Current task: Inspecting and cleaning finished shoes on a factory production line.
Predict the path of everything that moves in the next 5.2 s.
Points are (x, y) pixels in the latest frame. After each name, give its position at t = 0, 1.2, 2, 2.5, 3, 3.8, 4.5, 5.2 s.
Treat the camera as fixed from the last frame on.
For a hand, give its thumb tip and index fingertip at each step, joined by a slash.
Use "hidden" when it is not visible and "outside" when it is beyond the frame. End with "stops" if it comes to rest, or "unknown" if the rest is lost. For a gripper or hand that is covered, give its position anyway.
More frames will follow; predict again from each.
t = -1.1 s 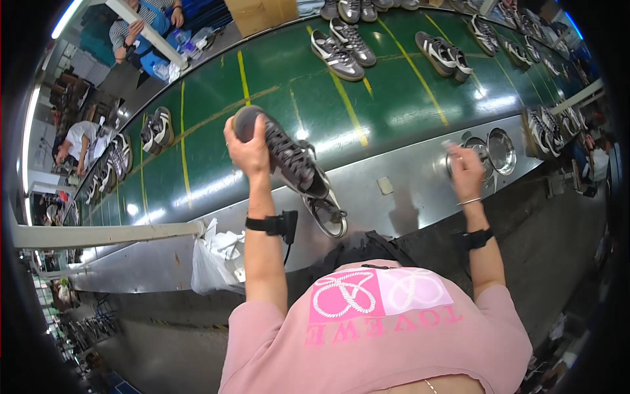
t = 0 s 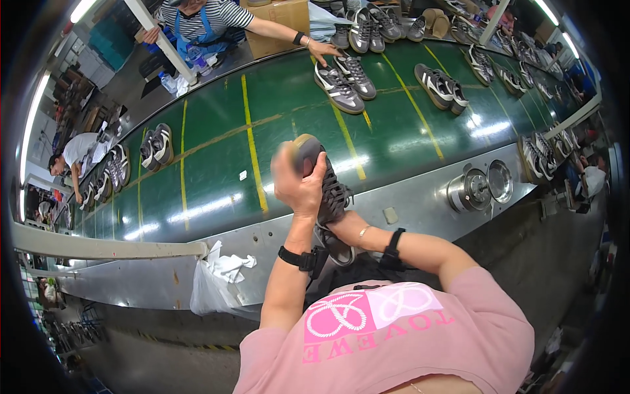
grey sneaker with white stripes: (321, 183) (316, 190) (289, 227) (306, 232) (314, 232) stops
grey sneaker with white stripes: (335, 239) (335, 239) (335, 239) (335, 239) (345, 220) (355, 220) (351, 217) (349, 216)
small white cleaning cloth: hidden hidden (488, 170) (504, 179) stops
left hand: (322, 155)/(290, 144) (315, 155)/(283, 145) (272, 188)/(256, 179) (306, 246)/(307, 231) (303, 248)/(294, 241) (334, 267)/(320, 252) (335, 263)/(323, 253) (344, 245)/(324, 252)
right hand: (334, 228)/(326, 224) (329, 233)/(326, 228) (499, 185)/(501, 175) (426, 205)/(422, 201) (339, 237)/(339, 211) (350, 237)/(346, 226) (350, 253)/(347, 248) (358, 267)/(358, 259)

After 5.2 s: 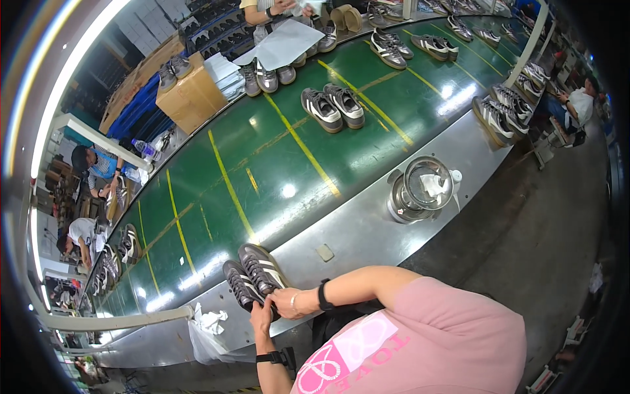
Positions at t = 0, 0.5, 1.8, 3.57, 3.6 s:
grey sneaker with white stripes: (242, 287) (223, 235) hidden hidden hidden
grey sneaker with white stripes: (264, 273) (247, 233) hidden hidden hidden
left hand: (270, 297)/(261, 303) (245, 258)/(240, 259) (510, 225)/(510, 219) (538, 83)/(535, 77) (538, 83)/(534, 78)
right hand: (286, 315)/(287, 307) (371, 265)/(367, 263) (496, 269)/(493, 268) (550, 103)/(549, 103) (549, 97)/(548, 98)

